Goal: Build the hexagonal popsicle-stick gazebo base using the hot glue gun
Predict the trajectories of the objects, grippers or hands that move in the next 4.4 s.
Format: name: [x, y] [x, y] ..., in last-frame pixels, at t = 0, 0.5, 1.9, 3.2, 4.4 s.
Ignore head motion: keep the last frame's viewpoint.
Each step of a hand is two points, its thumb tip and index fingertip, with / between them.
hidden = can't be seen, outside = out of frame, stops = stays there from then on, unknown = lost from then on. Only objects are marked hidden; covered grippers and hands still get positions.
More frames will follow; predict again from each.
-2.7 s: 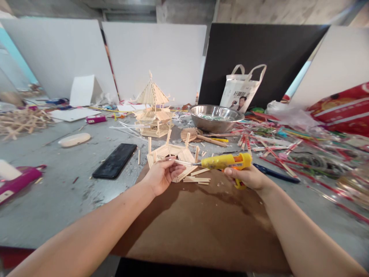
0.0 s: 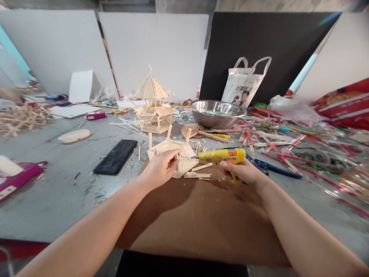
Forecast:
yellow hot glue gun: [227, 157] [226, 157] [226, 158] [226, 158] [228, 148]
right hand: [219, 163]/[225, 169] [219, 164]/[225, 170] [218, 164]/[224, 170] [218, 164]/[223, 170] [227, 146]/[222, 155]

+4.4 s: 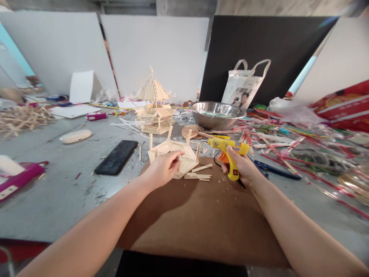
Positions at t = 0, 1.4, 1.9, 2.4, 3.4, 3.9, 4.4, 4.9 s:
yellow hot glue gun: [228, 149] [228, 149] [235, 148] [207, 175] hidden hidden [206, 175] [206, 175]
right hand: [227, 147]/[222, 156] [227, 147]/[222, 156] [228, 152]/[226, 157] [203, 188]/[202, 182] unknown

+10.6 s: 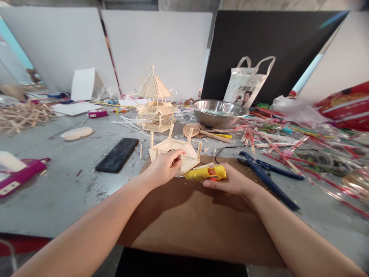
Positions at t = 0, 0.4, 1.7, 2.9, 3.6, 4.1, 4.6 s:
yellow hot glue gun: [208, 173] [208, 173] [209, 172] [209, 172] [212, 168] [230, 155] [231, 152]
right hand: [206, 185]/[198, 177] [206, 185]/[198, 177] [207, 184]/[200, 177] [207, 183]/[200, 176] [209, 178]/[205, 174] [230, 153]/[221, 163] [233, 150]/[223, 161]

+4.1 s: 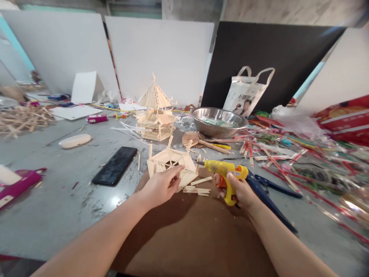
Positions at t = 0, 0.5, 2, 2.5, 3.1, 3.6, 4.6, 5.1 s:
left hand: [178, 180]/[184, 168] [178, 180]/[186, 169] [177, 179]/[184, 168] [177, 179]/[183, 167] [177, 179]/[184, 167] [177, 179]/[183, 167] [177, 179]/[182, 161] [178, 180]/[182, 160]
right hand: [228, 174]/[219, 181] [231, 169]/[221, 179] stops

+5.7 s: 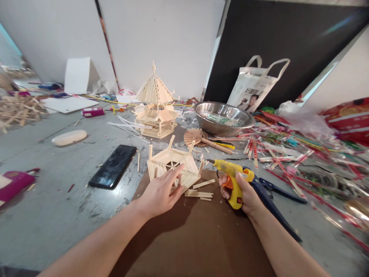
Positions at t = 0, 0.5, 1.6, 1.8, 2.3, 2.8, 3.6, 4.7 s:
left hand: [181, 186]/[184, 165] [179, 186]/[183, 171] [178, 186]/[183, 176] stops

